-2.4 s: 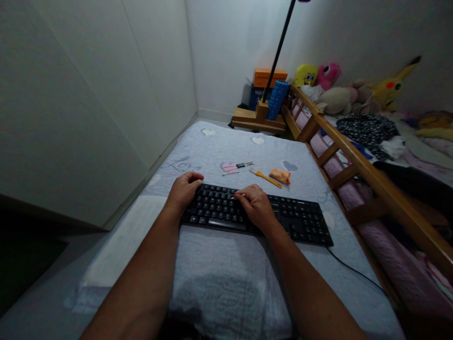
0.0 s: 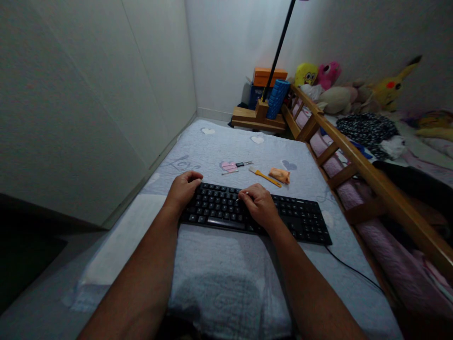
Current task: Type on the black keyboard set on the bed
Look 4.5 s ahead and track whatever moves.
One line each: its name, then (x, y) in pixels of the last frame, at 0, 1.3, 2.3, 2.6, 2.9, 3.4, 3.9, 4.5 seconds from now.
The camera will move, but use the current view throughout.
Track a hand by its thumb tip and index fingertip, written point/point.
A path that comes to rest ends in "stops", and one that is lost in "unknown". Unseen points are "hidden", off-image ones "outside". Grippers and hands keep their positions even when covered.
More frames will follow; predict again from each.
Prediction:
small white cotton swab: (243, 193) (241, 194) (241, 191) (237, 191) (237, 195) (236, 191) (236, 188) (230, 188)
right hand: (241, 194)/(238, 199) (241, 195)/(237, 199) (241, 192)/(236, 194) (237, 193)/(232, 195) (236, 195)/(232, 197) (234, 192)/(232, 197) (236, 188)/(232, 191) (229, 189)/(226, 192)

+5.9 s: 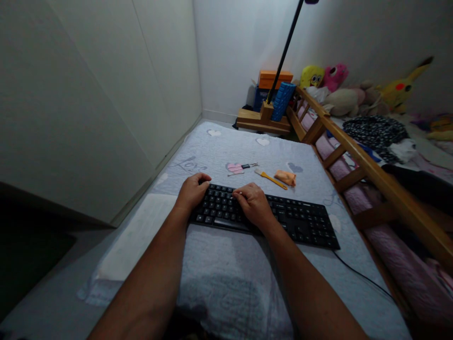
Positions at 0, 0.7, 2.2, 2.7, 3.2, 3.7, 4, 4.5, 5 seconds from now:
left hand: (208, 184)/(211, 181) (208, 184)/(211, 181) (209, 184)/(211, 182) (209, 184)/(211, 182) (208, 183)/(210, 181) (206, 177)/(208, 178) stops

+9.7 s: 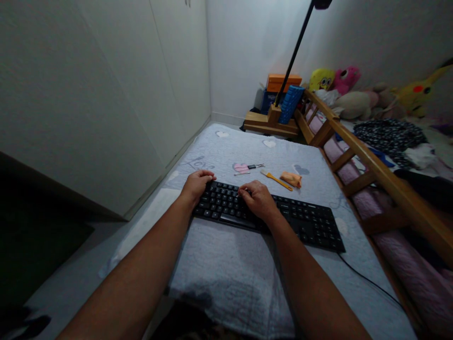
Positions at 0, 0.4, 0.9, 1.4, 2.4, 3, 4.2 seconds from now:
small white cotton swab: (241, 190) (241, 190) (236, 191) (237, 188) (230, 190) (232, 191) (237, 189)
left hand: (214, 178)/(213, 176) (214, 178)/(213, 176) (213, 178)/(213, 176) (215, 179)/(214, 176) (204, 172)/(205, 172) (205, 175)/(205, 172) (209, 180)/(210, 175)
right hand: (241, 191)/(237, 194) (240, 192)/(237, 195) (235, 192)/(231, 194) (236, 190)/(232, 190) (230, 192)/(226, 192) (231, 192)/(228, 194) (237, 190)/(232, 191)

